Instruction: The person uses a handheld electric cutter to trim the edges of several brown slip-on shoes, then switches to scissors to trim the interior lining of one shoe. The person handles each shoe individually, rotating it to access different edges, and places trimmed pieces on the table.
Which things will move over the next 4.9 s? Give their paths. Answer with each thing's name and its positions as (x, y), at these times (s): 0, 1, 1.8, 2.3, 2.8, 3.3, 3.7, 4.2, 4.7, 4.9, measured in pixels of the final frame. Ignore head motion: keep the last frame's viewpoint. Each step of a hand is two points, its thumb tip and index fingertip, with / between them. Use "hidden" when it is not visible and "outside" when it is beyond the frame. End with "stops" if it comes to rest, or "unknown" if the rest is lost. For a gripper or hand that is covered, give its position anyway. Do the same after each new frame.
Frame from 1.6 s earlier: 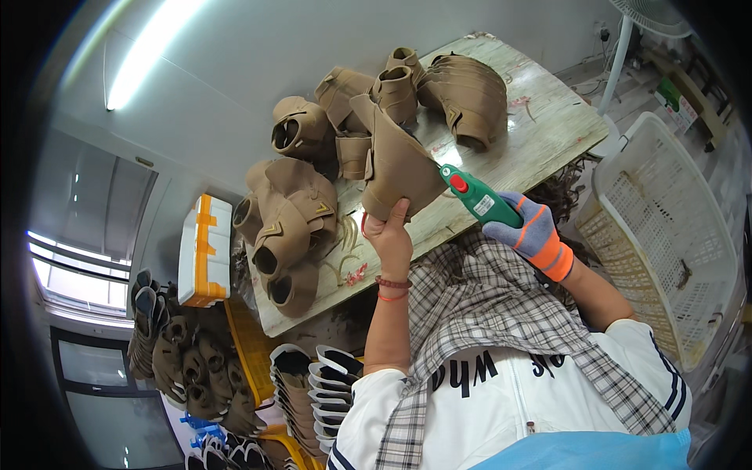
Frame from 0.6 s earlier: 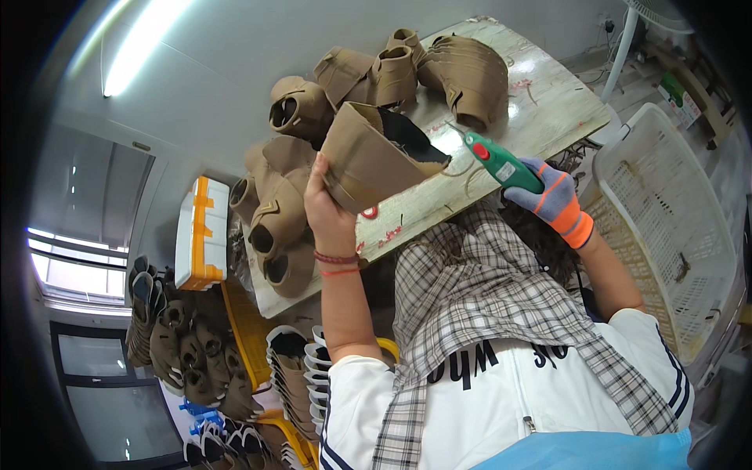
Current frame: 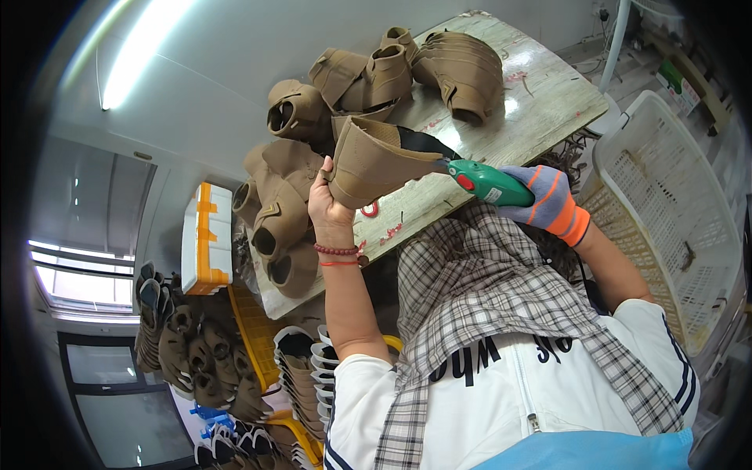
green electric cutter: (488, 183) (493, 156) (550, 155) (504, 168) (478, 182) (459, 190) (436, 196) (430, 179) (431, 156) (424, 153)
brown shoe upper: (376, 161) (281, 62) (280, 85) stops
brown shoe upper: (468, 85) (468, 85) (465, 93) (348, 172) (344, 195) (353, 198) (343, 200) (340, 185) (346, 175) (351, 178)
brown shoe upper: hidden hidden (470, 73) (362, 137) (357, 156) (360, 155) (349, 150) (341, 143) (335, 112) (336, 118)
left hand: (323, 159)/(339, 147) (288, 84)/(280, 81) (467, 123)/(463, 114) (293, 181)/(303, 161) (288, 195)/(300, 180) (299, 198)/(309, 182) (317, 224)/(317, 198) (362, 224)/(355, 215) (388, 228)/(390, 218) (387, 238)/(390, 227)
right hand: (501, 212)/(499, 173) (499, 187)/(505, 155) (546, 178)/(554, 163) (512, 198)/(520, 161) (494, 208)/(492, 167) (474, 219)/(473, 171) (451, 228)/(448, 179) (442, 213)/(446, 168) (440, 189)/(444, 162) (433, 184)/(437, 161)

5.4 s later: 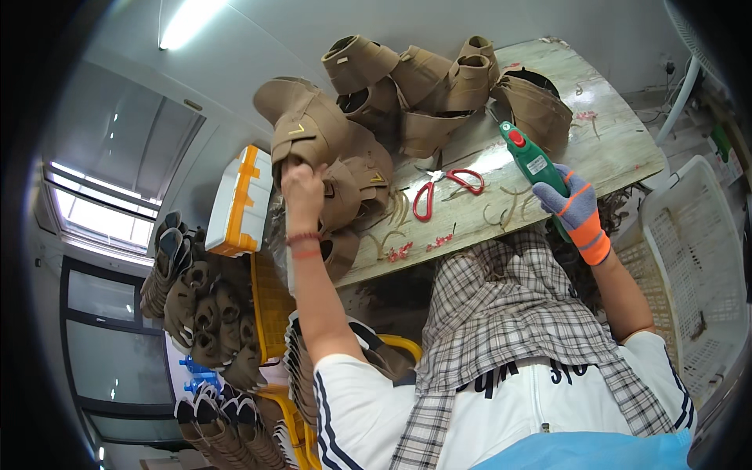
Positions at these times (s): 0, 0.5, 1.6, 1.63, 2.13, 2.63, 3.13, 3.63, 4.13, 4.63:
green electric cutter: (535, 162) (523, 185) (522, 214) (520, 214) (504, 199) (515, 178) (523, 189) (533, 169) (584, 167) (614, 177)
brown shoe upper: (290, 96) (327, 166) (425, 177) (428, 178) (423, 160) (442, 146) (458, 151) (461, 147) (440, 23) (426, 46)
left hand: (324, 171)/(310, 174) (254, 167)/(274, 143) (367, 164)/(383, 152) (367, 165)/(382, 152) (404, 187)/(395, 162) (456, 198)/(454, 190) (458, 192)/(452, 173) (477, 209)/(477, 201) (434, 63)/(425, 58) (487, 104)/(477, 104)
right hand: (534, 189)/(538, 169) (528, 217)/(538, 179) (529, 246)/(537, 200) (527, 245)/(536, 200) (512, 235)/(521, 193) (520, 214)/(529, 179) (527, 221)/(536, 187) (536, 197)/(538, 178) (582, 187)/(584, 178) (608, 194)/(610, 192)

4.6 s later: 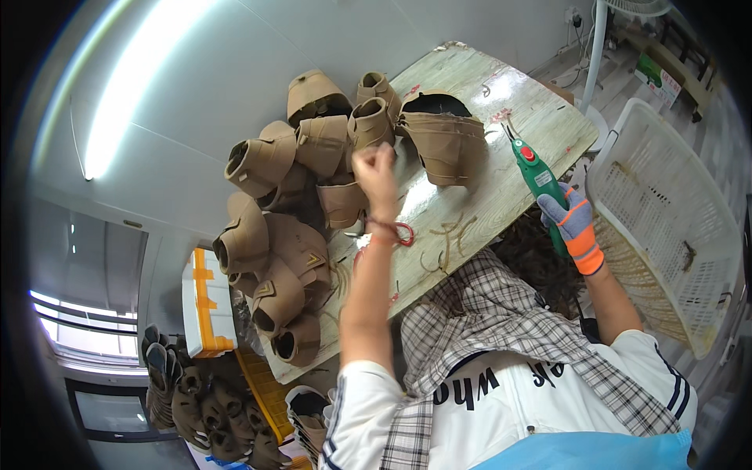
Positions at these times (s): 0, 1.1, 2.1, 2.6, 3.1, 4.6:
green electric cutter: (539, 176) (505, 228) (476, 267) (460, 247) (466, 221) (522, 178)
brown shoe upper: (448, 148) (356, 261) (359, 277) (368, 270) (378, 231) (434, 175)
brown shoe upper: (444, 127) (362, 228) (365, 246) (373, 237) (381, 189) (472, 147)
brown shoe upper: (442, 113) (374, 203) (380, 218) (380, 199) (371, 155) hidden
left hand: (387, 149)/(378, 152) (317, 269)/(327, 248) (315, 283)/(323, 259) (361, 294)/(345, 268) (398, 274)/(393, 269) (420, 241)/(425, 231)
right hand: (538, 198)/(540, 192) (515, 258)/(520, 220) (493, 293)/(488, 252) (473, 281)/(473, 238) (475, 255)/(479, 221) (523, 199)/(527, 193)

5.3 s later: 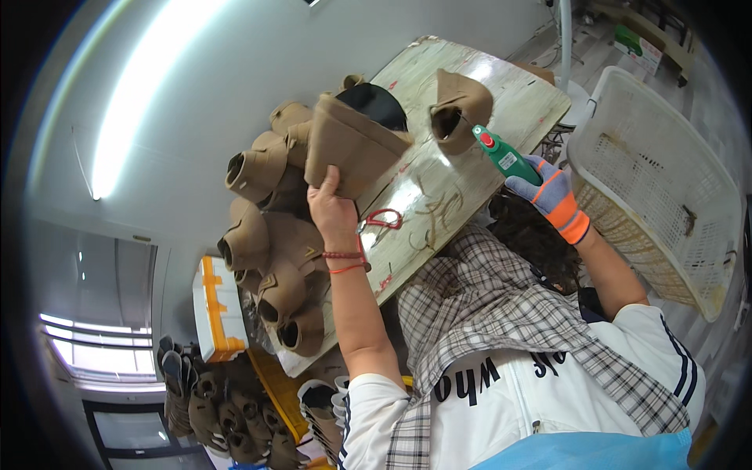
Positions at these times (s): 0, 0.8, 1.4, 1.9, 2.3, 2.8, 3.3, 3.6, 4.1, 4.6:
green electric cutter: (506, 159) (453, 215) (420, 216) (420, 199) (431, 181) (445, 160) (497, 135) (487, 150) (440, 213) (427, 229)
brown shoe upper: (461, 112) (484, 145) stops
brown shoe upper: (353, 149) (342, 226) (329, 229) (341, 207) (343, 186) (367, 178) (403, 126) (422, 124) stops
brown shoe upper: (367, 119) (352, 192) (339, 185) (340, 165) (347, 141) (352, 138) (356, 136) (359, 134) (327, 225) (343, 222)
left hand: (333, 168)/(329, 158) (294, 236)/(301, 222) (309, 253)/(303, 230) (345, 245)/(335, 232) (374, 238)/(368, 234) (375, 251)/(378, 240) (401, 167)/(396, 162) (356, 164)/(355, 156) (282, 236)/(288, 222) (299, 232)/(306, 217)
right hand: (508, 182)/(517, 162) (469, 239)/(465, 195) (434, 249)/(432, 204) (433, 232)/(436, 193) (439, 210)/(443, 183) (451, 181)/(451, 169) (499, 154)/(501, 150) (487, 173)/(492, 157) (456, 238)/(453, 196) (445, 256)/(438, 211)

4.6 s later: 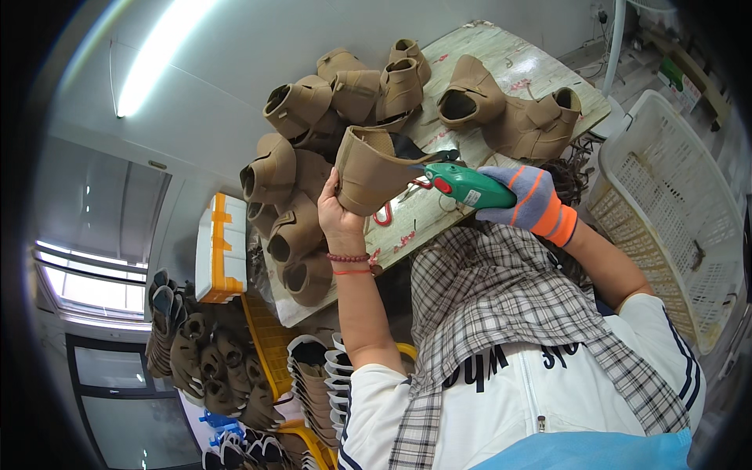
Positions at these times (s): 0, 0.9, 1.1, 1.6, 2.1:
green electric cutter: (468, 187) (461, 156) (464, 149) (494, 125) (587, 93)
brown shoe upper: (378, 169) (384, 136) (384, 129) (414, 137) (404, 212)
left hand: (332, 171)/(341, 157) (398, 176)/(394, 169) (408, 178)/(404, 181) (414, 196)/(411, 190) (335, 244)/(354, 234)
right hand: (481, 217)/(481, 172) (469, 187)/(474, 155) (474, 175)/(478, 152) (504, 144)/(504, 131) (590, 101)/(602, 99)

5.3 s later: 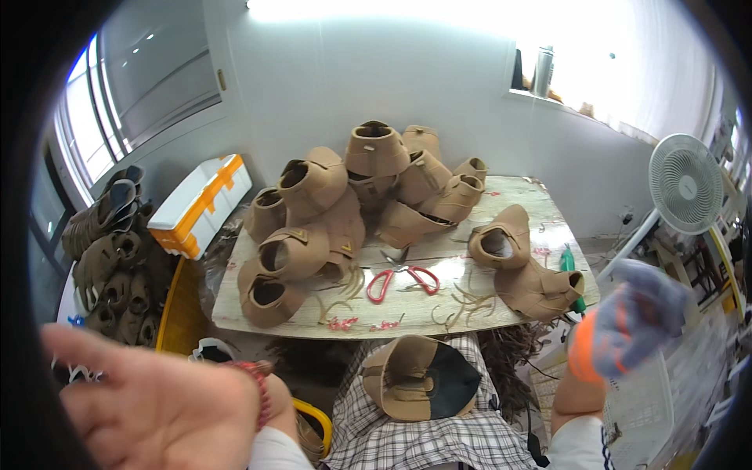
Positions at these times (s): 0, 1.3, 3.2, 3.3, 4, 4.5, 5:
red-handled scissors: (397, 269) (402, 282) (548, 384) (545, 383) (470, 385) (452, 386) (454, 387)
brown shoe upper: (419, 378) (419, 378) (419, 378) (419, 378) (416, 390) (407, 402) (408, 402)
right hand: (628, 309)/(624, 257) (406, 304)/(404, 295) (540, 389)/(536, 385) (535, 389)/(533, 384) (478, 396)/(483, 379) (463, 399)/(464, 380) (464, 400)/(468, 381)

